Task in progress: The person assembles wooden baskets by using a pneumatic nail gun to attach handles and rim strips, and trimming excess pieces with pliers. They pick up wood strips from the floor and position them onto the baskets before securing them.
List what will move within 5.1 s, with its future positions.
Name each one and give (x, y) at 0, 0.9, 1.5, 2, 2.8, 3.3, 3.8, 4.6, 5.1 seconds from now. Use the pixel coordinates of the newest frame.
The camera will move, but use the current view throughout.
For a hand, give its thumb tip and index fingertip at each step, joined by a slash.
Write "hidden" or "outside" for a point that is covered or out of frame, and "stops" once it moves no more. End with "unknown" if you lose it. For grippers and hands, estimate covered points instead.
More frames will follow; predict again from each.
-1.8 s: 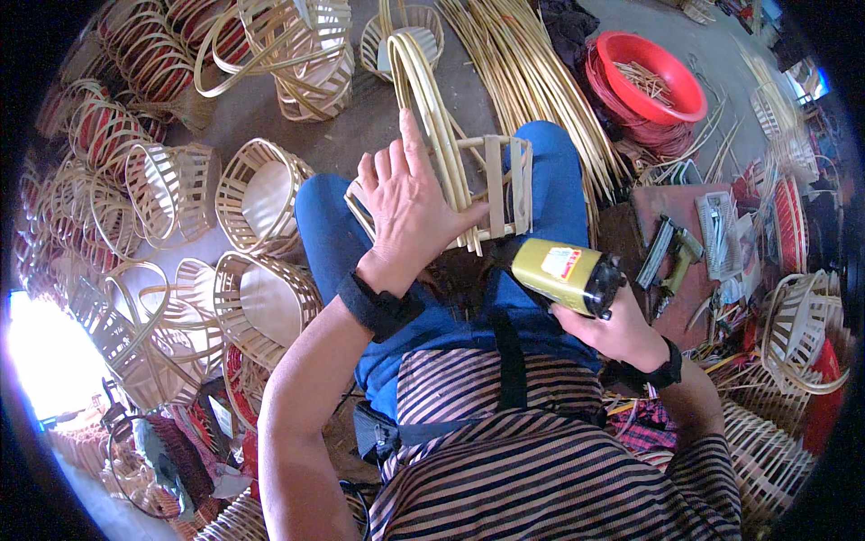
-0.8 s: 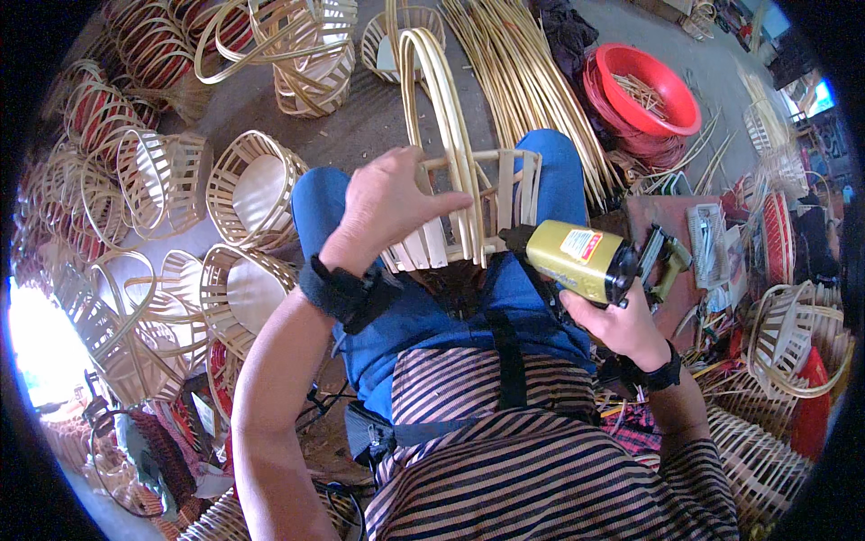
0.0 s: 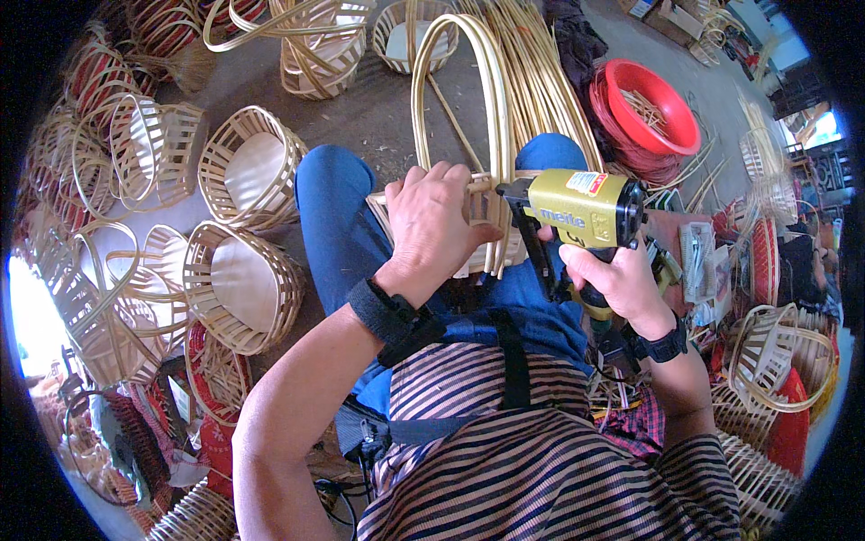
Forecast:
slatted wooden basket with triple-strip handle: (459, 216) (463, 211) (449, 214) (401, 165) (421, 216) (423, 162) (443, 161) (312, 130) (286, 199)
yellow pneumatic nail gun: (574, 219) (590, 222) (581, 211) (638, 296) (647, 347) stops
white-handled cutting pliers: hidden hidden hidden hidden hidden hidden (544, 225) (500, 224) (480, 238)
left hand: (499, 223)/(472, 184) (479, 219)/(450, 179) (472, 222)/(440, 182) (391, 158)/(378, 119) (425, 175)/(406, 157) (443, 79)/(391, 57) (468, 70)/(420, 51) (339, 97)/(311, 88) (186, 231)/(194, 230)
right hand: (578, 238)/(567, 204) (576, 241)/(567, 206) (562, 234)/(557, 199) (625, 321)/(652, 301) (657, 298)/(666, 301) (669, 277)/(677, 268) (578, 251)/(566, 213) (499, 255)/(491, 225) (517, 251)/(473, 257)

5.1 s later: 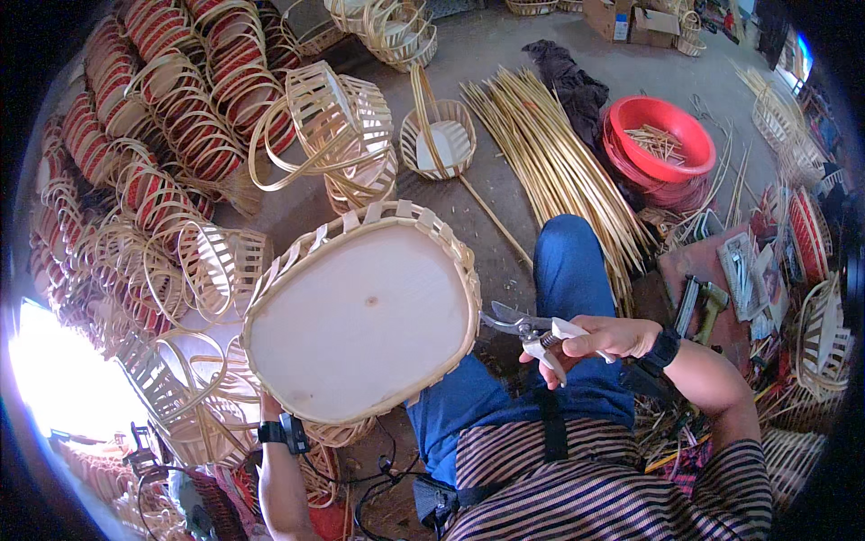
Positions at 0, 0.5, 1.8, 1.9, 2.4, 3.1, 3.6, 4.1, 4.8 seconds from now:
slatted wooden basket with triple-strip handle: (362, 311) (365, 319) (250, 263) (239, 223) (297, 194) stops
white-handled cutting pliers: (534, 333) (527, 314) (621, 270) (613, 271) (694, 269) (740, 345) stops
long wood strip: hidden hidden hidden hidden hidden hidden hidden (638, 303) (447, 224)
left hand: (272, 342)/(278, 341) (266, 341)/(275, 340) (296, 256)/(276, 240) (288, 233)/(257, 211) (380, 316)/(380, 300) (379, 320)/(385, 337) (386, 330)/(395, 344) (413, 287)/(417, 285) (353, 240)/(341, 234)
right hand: (571, 334)/(536, 345) (557, 303)/(518, 344) (644, 275)/(634, 292) (641, 278)/(631, 295) (696, 282)/(703, 287) (670, 278)/(681, 257) (623, 269)/(635, 263) (662, 368)/(659, 372) (624, 211)/(632, 202)

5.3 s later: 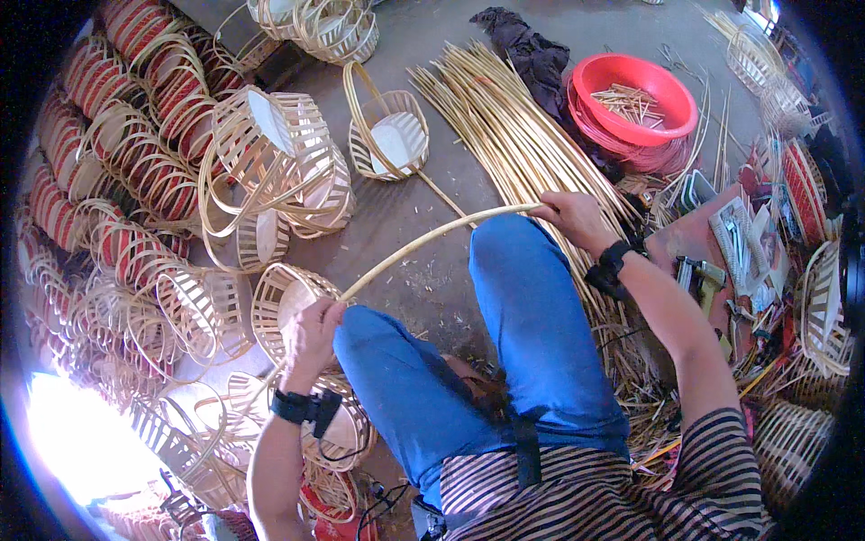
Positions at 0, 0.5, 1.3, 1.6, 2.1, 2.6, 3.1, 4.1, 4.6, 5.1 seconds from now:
yellow pneumatic nail gun: (714, 355) (714, 355) (714, 355) (714, 355) (714, 355) (714, 355) (714, 355) (714, 333) (632, 365) (547, 396)
long wood strip: (412, 245) (426, 252) (569, 73) (546, 68) (529, 79) (377, 148) (390, 173) (382, 203) (393, 203) (418, 198)
oval slatted wooden basket: (292, 308) (292, 308) (310, 313) (296, 309) (237, 306) (410, 284) (451, 292) (452, 302) (452, 307) (460, 308)
left hand: (351, 292)/(349, 304) (408, 272)/(394, 274) (339, 327)/(332, 331) (300, 322)/(299, 332) (198, 320)/(203, 328) (412, 222)/(390, 223) (451, 256)/(401, 196) (470, 307)/(438, 218) (488, 306)/(443, 211) (506, 298)/(458, 207)
right hand: (539, 202)/(557, 203) (579, 208)/(576, 216) (685, 215)/(682, 223) (670, 203)/(666, 212) (661, 221)/(654, 230) (512, 303)/(499, 273) (485, 362)/(486, 377) (703, 330)/(718, 329) (635, 359)/(635, 336) (581, 382)/(573, 362)

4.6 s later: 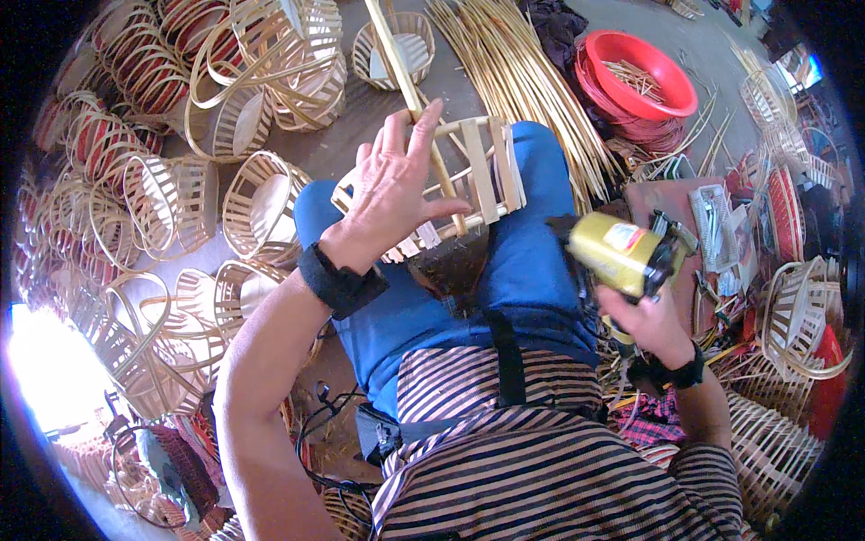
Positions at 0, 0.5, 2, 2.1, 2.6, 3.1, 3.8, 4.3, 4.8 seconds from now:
yellow pneumatic nail gun: (622, 260) (551, 264) (532, 184) (526, 179) (624, 211) (690, 295) hidden hidden (683, 306)
long wood strip: (401, 74) (427, 75) (430, 67) (432, 69) (399, 62) (356, 53) (113, 162) (134, 172) (151, 106)
oval slatted wooden basket: (439, 183) (450, 184) (446, 216) (443, 215) (445, 197) (427, 195) (408, 168) (434, 179) (419, 181)
left hand: (471, 198)/(450, 90) (491, 192)/(465, 88) (487, 194)/(439, 96) (488, 192)/(440, 95) (468, 182)/(410, 94) (401, 45)/(399, 57) (155, 159)/(210, 186) (217, 185)/(269, 202) (197, 142)/(263, 121)
right hand: (610, 284)/(611, 262) (557, 291)/(551, 267) (560, 218)/(544, 184) (559, 209)/(545, 174) (624, 228)/(615, 202) (678, 300)/(697, 293) (495, 224)/(484, 206) (505, 235)/(499, 229) (511, 83)/(465, 14)

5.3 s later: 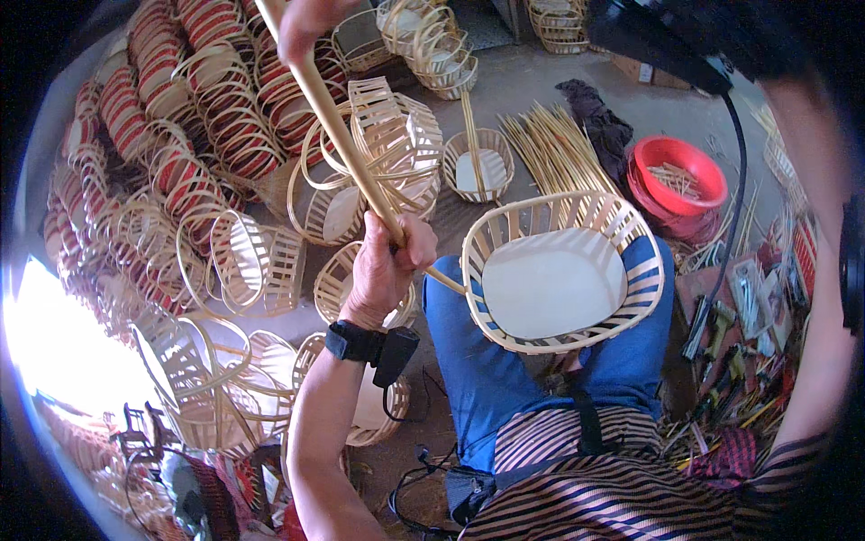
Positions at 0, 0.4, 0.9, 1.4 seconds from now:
long wood strip: (324, 108) (480, 133) (553, 157) (559, 106)
left hand: (371, 195)/(415, 244) (388, 186)/(403, 235) (361, 207)/(368, 236) (588, 138)/(587, 96)
right hand: (403, 50)/outside (536, 102)/(596, 97) (724, 171)/(736, 157) (704, 140)/(716, 148)

